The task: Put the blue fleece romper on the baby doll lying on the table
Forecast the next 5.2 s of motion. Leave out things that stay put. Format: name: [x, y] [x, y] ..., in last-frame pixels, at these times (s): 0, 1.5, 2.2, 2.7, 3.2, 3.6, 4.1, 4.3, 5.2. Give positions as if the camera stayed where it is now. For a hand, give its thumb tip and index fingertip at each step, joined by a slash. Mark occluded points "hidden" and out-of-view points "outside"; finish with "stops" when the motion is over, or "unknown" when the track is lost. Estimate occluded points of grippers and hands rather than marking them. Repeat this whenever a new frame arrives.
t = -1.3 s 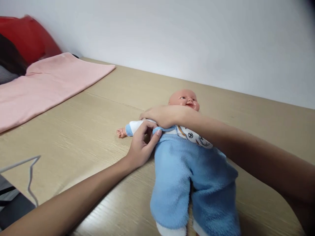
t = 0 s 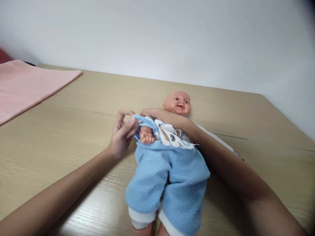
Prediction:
baby doll in a white shirt: [171, 139] [171, 141] [171, 144] [170, 144] [169, 144] [167, 145] [169, 145] [171, 146] [168, 146]
blue fleece romper: [170, 167] [172, 168] [174, 172] [173, 171] [173, 172] [169, 172] [170, 170] [170, 176] [170, 175]
left hand: [136, 118]/[133, 119] [149, 115]/[147, 120] [153, 123]/[149, 122] [153, 124]/[148, 124] [139, 142]/[138, 129] [137, 139]/[130, 134] [139, 140]/[139, 129] [182, 131]/[181, 125] [202, 147]/[197, 143]
right hand: [148, 126]/[144, 126] [153, 112]/[158, 118] [152, 115]/[155, 116] [152, 116]/[154, 114] [157, 118]/[155, 121] [156, 119]/[158, 118] [186, 145]/[188, 147] [195, 151]/[193, 154] [219, 143]/[228, 135]

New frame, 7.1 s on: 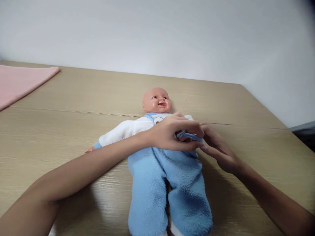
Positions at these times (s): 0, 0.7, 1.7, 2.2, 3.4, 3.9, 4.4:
left hand: [203, 147]/[199, 142] [206, 127]/[198, 126] [192, 130]/[196, 127] [183, 124]/[189, 123] [193, 127]/[183, 128] [189, 120]/[182, 125] [188, 121]/[181, 125]
right hand: [197, 143]/[192, 139] [193, 143]/[190, 147] [194, 131]/[197, 132] [192, 127]/[192, 128] unknown

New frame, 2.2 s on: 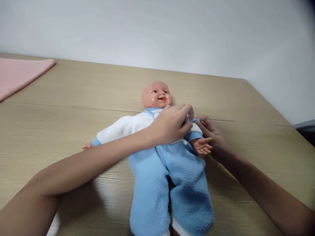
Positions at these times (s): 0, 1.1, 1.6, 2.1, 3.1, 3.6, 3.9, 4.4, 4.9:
left hand: [186, 119]/[192, 119] [196, 123]/[185, 124] [193, 115]/[185, 121] [191, 117]/[184, 121] [176, 112]/[180, 109] [171, 112]/[177, 109] [183, 114]/[177, 109] [193, 143]/[188, 135] [191, 136]/[185, 134]

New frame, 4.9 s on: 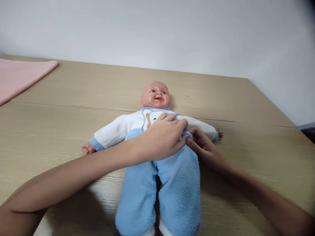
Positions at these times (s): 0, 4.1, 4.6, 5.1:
baby doll in a white shirt: [157, 138] [139, 121] hidden hidden
blue fleece romper: [159, 165] [127, 156] stops
right hand: [186, 138]/[186, 141] [158, 132]/[169, 136] unknown

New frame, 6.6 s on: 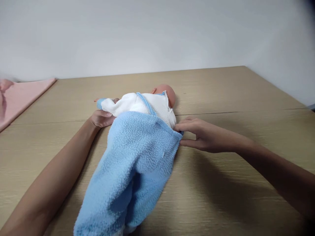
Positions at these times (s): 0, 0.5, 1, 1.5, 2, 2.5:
right hand: [176, 145]/[176, 143] [176, 151]/[180, 144] [174, 145]/[182, 142] [177, 143]/[189, 137] [174, 150]/[175, 151] [177, 147]/[176, 148]

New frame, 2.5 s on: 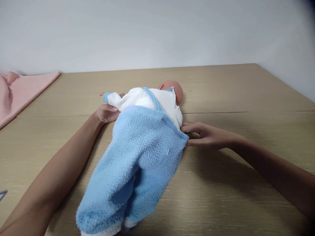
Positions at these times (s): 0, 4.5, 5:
baby doll in a white shirt: [147, 121] [178, 135] [178, 135]
blue fleece romper: [137, 158] [191, 163] [191, 163]
left hand: [118, 109]/[125, 95] [153, 118]/[153, 120] [154, 117]/[152, 120]
right hand: [183, 147]/[181, 147] [202, 106]/[195, 110] [190, 116]/[188, 114]

